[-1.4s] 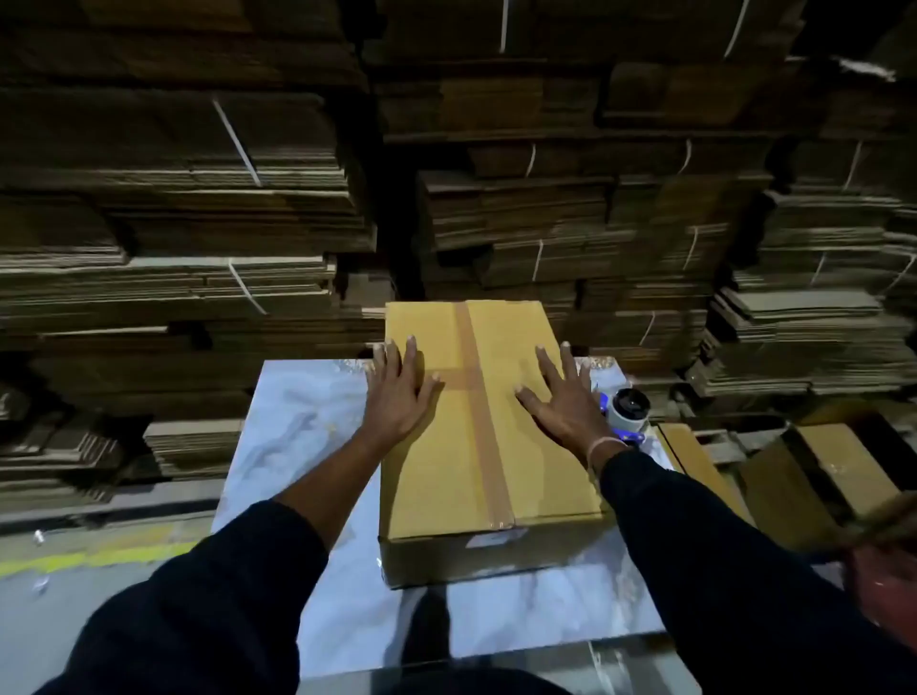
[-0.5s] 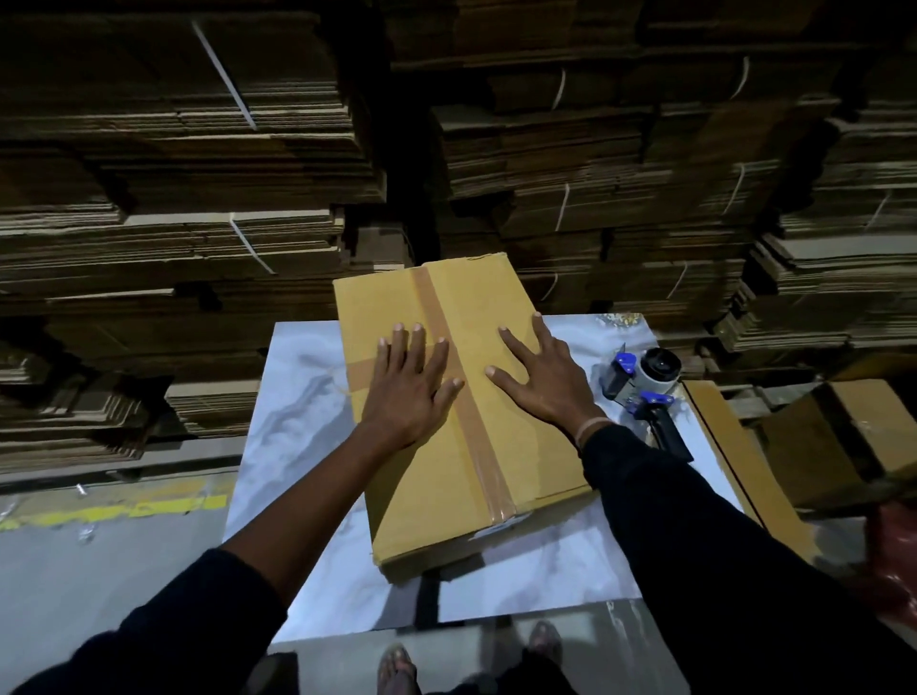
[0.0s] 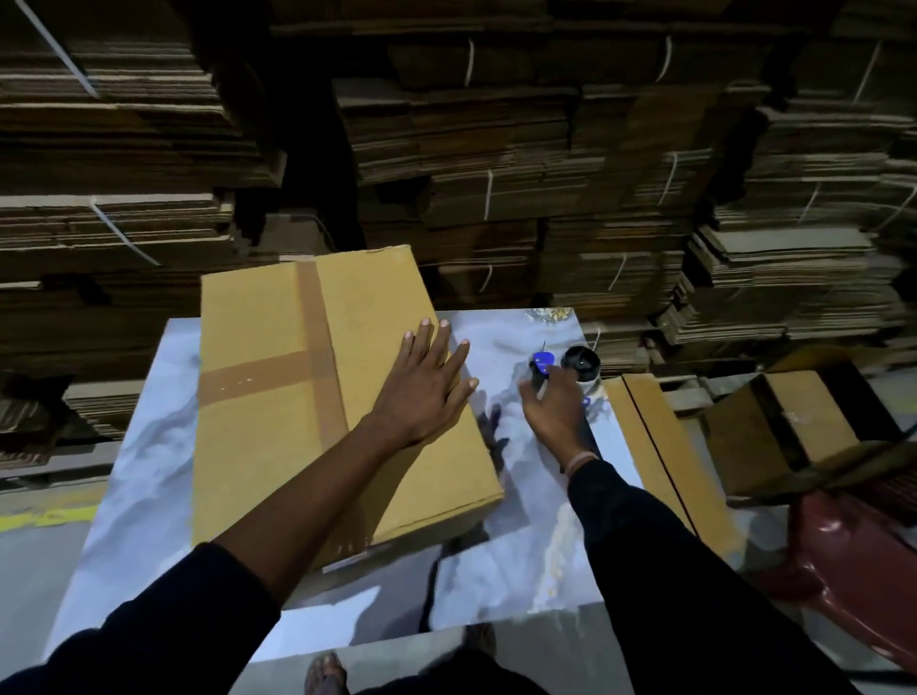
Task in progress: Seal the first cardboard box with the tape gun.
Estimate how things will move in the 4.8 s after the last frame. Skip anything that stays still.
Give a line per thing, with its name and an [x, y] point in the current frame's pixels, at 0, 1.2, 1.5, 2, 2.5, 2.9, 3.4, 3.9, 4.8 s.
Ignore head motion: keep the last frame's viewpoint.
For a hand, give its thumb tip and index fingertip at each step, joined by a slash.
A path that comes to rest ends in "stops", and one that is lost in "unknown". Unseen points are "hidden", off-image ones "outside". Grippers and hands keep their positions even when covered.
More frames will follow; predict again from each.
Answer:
taped brown cardboard box: [332, 408] [331, 407] [335, 409] [345, 404] [339, 420] [331, 411] [334, 418] [326, 433] [331, 441]
blue and black tape gun: [567, 375] [561, 312] [478, 240] [287, 189] [228, 203] [207, 180] [220, 197] [228, 235] [226, 254]
left hand: [472, 379]/[463, 338] [475, 352]/[463, 320] [356, 314]/[345, 265] [253, 274]/[249, 275] [254, 300]/[242, 297] [263, 305]/[247, 247] [269, 312]/[283, 289] [268, 310]/[285, 284] [266, 321]/[278, 280]
right hand: [524, 383]/[542, 377] [542, 351]/[538, 356] [493, 287]/[491, 298] [352, 243]/[360, 251] [315, 261]/[327, 264] [305, 238]/[313, 237] [313, 256]/[315, 251] [312, 295]/[323, 280] [310, 326]/[316, 314]

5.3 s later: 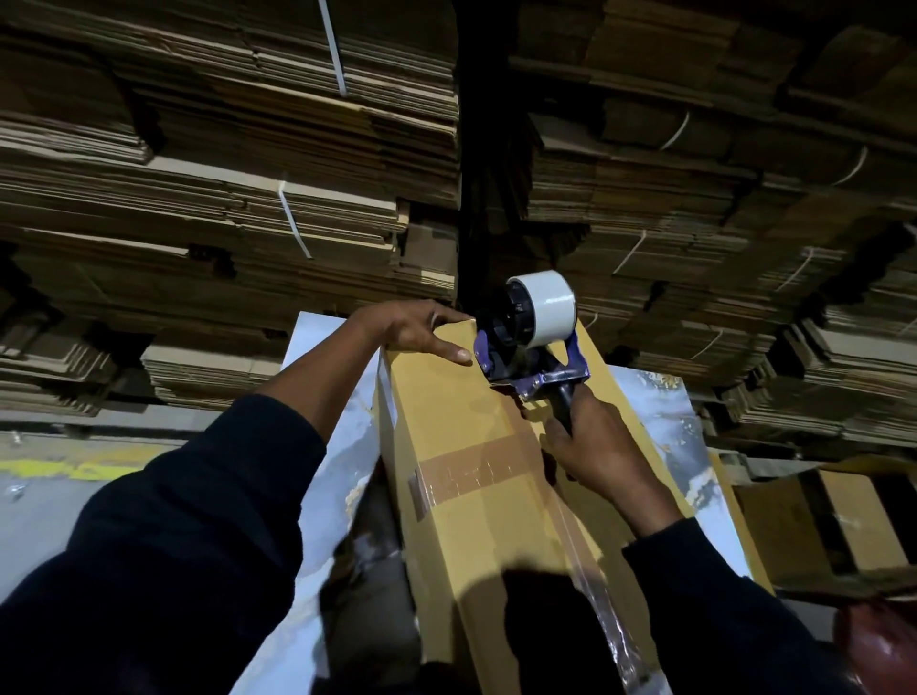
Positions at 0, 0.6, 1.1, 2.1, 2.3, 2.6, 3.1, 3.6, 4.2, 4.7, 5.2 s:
taped brown cardboard box: [519, 494] [527, 486] [532, 470] [520, 498] [523, 494] [534, 500] [532, 496] [538, 505] [538, 508] [542, 525] [535, 524]
blue and black tape gun: [533, 341] [534, 342] [527, 326] [534, 352] [536, 357] [555, 390] [554, 391] [575, 437] [578, 445] [591, 475] [612, 515]
left hand: [471, 361]/[473, 320] [477, 323]/[475, 338] [466, 307]/[465, 311] [456, 342]/[467, 335] [462, 334]/[472, 332] [480, 328]/[485, 313] [489, 352]/[499, 320] [504, 361]/[503, 324] [514, 390]/[515, 355] [533, 439]/[537, 404] [531, 433]/[537, 396]
right hand: [555, 422]/[563, 408] [541, 408]/[558, 411] [535, 392]/[548, 393] [545, 425]/[556, 423] [547, 430]/[559, 429] [565, 468]/[578, 467] [566, 468]/[579, 467] [589, 518]/[605, 516] [593, 529]/[607, 519] [608, 565]/[620, 555] [631, 617]/[641, 595]

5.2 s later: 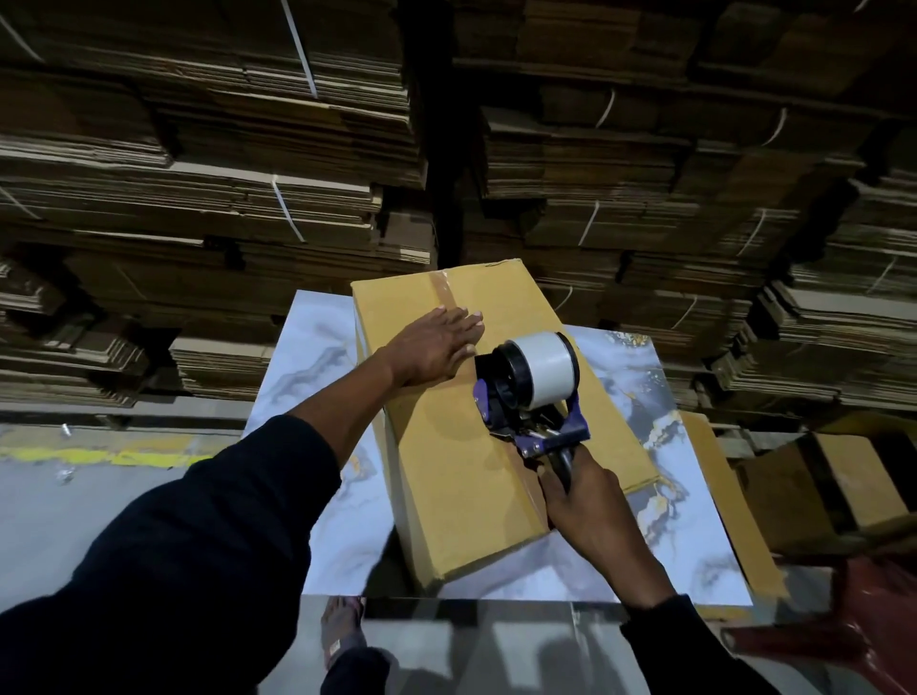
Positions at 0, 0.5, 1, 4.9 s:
blue and black tape gun: [530, 396] [532, 402] [551, 437] [567, 595]
left hand: [473, 347]/[481, 322] [480, 368]/[490, 344] [504, 406]/[514, 384] [559, 512]/[577, 473]
right hand: [544, 469]/[556, 458] [548, 476]/[561, 465] [566, 522]/[578, 512] [572, 616]/[569, 589]

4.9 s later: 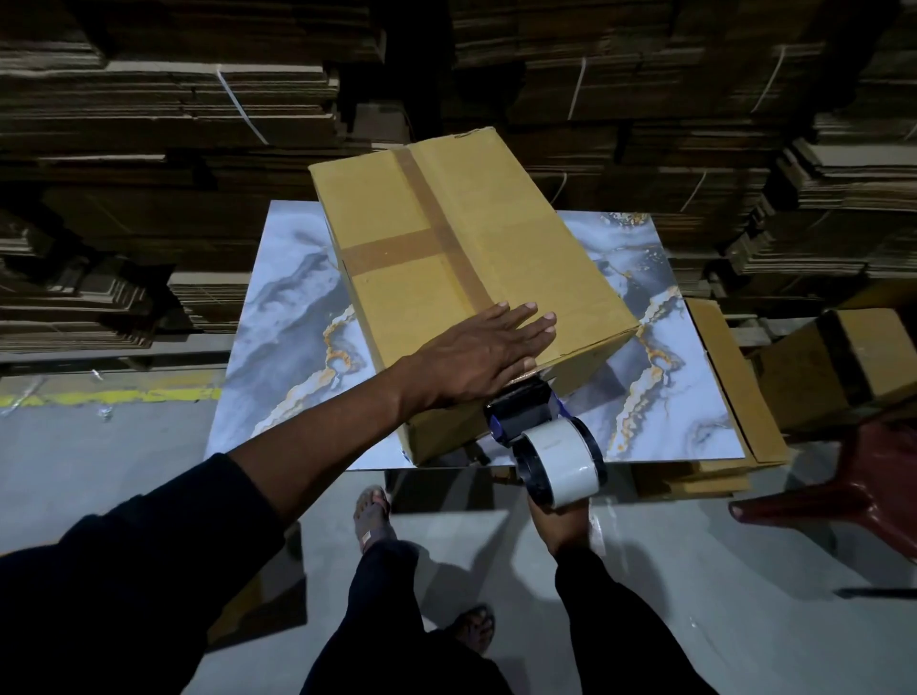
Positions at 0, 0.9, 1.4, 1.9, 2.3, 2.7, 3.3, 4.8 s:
blue and black tape gun: [547, 444] [545, 432] [540, 433] [543, 429] [568, 429] [640, 407] [658, 326] [567, 203]
left hand: [529, 361]/[550, 326] [527, 347]/[545, 315] [527, 349]/[545, 316] [528, 343]/[544, 311] [527, 342]/[544, 310] [534, 341]/[548, 308] [538, 358]/[546, 297] [390, 137]/[388, 146]
right hand: [549, 457]/[552, 442] [579, 445]/[544, 429] [556, 470]/[555, 470] [582, 462]/[583, 462] [603, 464]/[610, 465] [581, 445]/[601, 465] [584, 375]/[610, 400] [514, 259]/[530, 277]

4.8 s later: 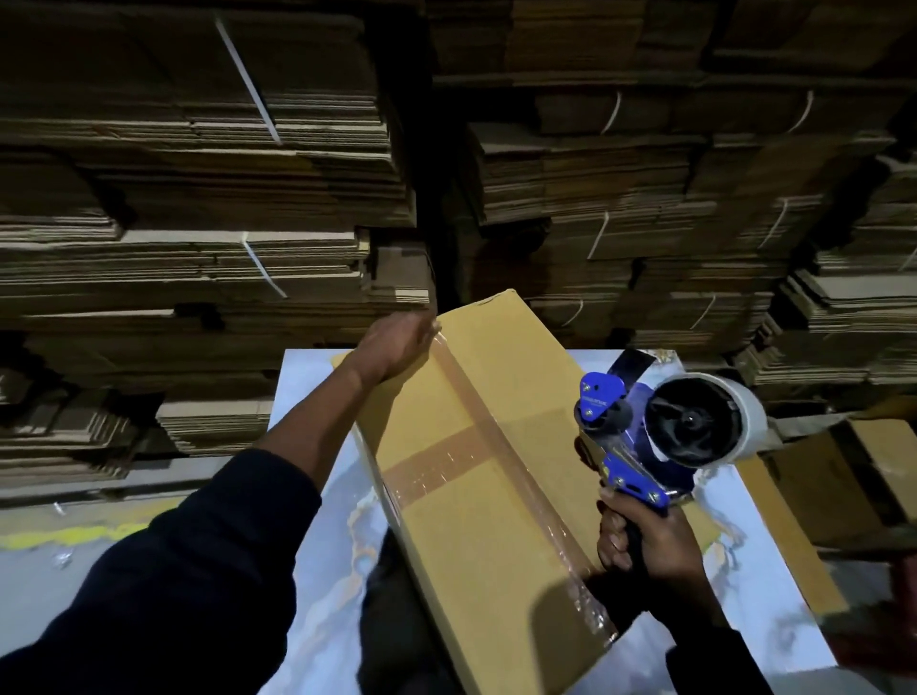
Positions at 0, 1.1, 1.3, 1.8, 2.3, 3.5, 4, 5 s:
taped brown cardboard box: [502, 480] [511, 484] [512, 489] [486, 461] [445, 434] stops
blue and black tape gun: [656, 437] [685, 426] [687, 428] [659, 459] [484, 418] [412, 418] [332, 418] [318, 457]
left hand: [436, 325]/[430, 326] [631, 616]/[605, 535] [627, 624]/[603, 537] [514, 567]/[508, 490] [363, 428]/[365, 402] [326, 462]/[313, 428] [265, 477]/[269, 472] [259, 501]/[272, 495]
right hand: [597, 497]/[621, 524] [631, 485]/[658, 512] [633, 492]/[662, 520] [652, 536]/[654, 560] [490, 487]/[503, 507] [429, 475]/[442, 500] [364, 497]/[388, 514] [376, 518]/[398, 528]

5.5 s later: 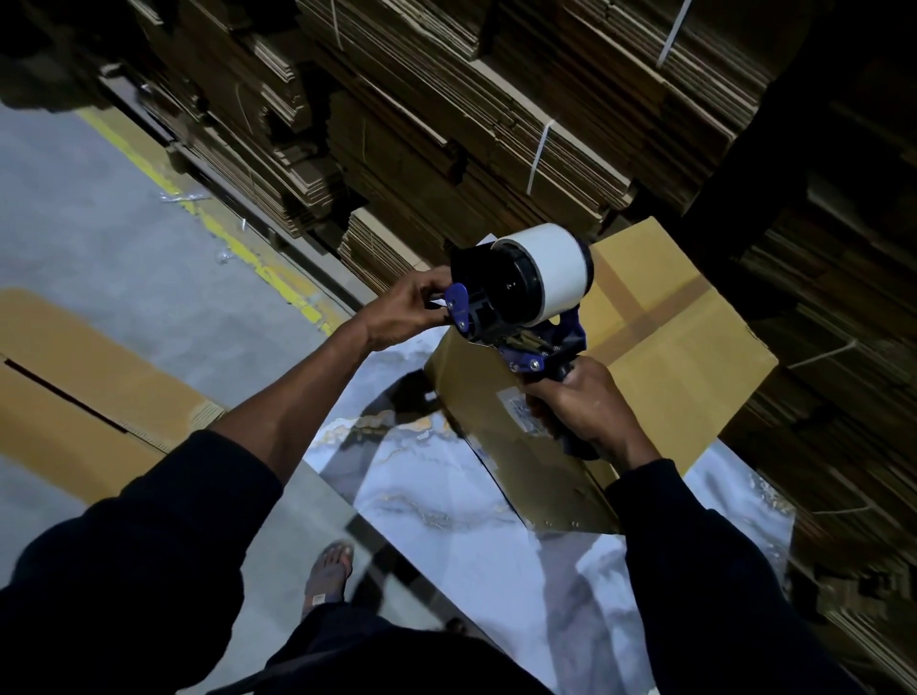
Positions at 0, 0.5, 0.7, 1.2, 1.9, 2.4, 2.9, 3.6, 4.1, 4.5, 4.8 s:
taped brown cardboard box: [599, 373] [599, 373] [599, 373] [599, 373] [604, 375] [602, 375] [604, 373] [608, 372] [613, 372] [619, 377] [619, 381]
blue and black tape gun: [521, 301] [524, 323] [552, 354] [550, 353] [558, 368] [577, 411] [594, 428] [609, 463] [627, 489] [640, 505] [637, 510]
left hand: [466, 314]/[479, 302] [462, 310]/[471, 299] [470, 316]/[473, 309] [475, 278]/[490, 271] [517, 289]/[528, 279] [531, 274]/[519, 281] [534, 287]/[534, 264] [564, 323]/[557, 299] [564, 324]/[556, 298] [572, 334]/[562, 308] [588, 358]/[580, 331]
right hand: [525, 378]/[536, 400] [541, 403]/[556, 422] [566, 433]/[587, 462] [566, 435]/[583, 458] [583, 455]/[596, 463] [609, 496]/[625, 504] [627, 517]/[655, 524] [634, 537]/[662, 560] [660, 570]/[681, 595] [664, 589]/[684, 607] [657, 583]/[685, 608]

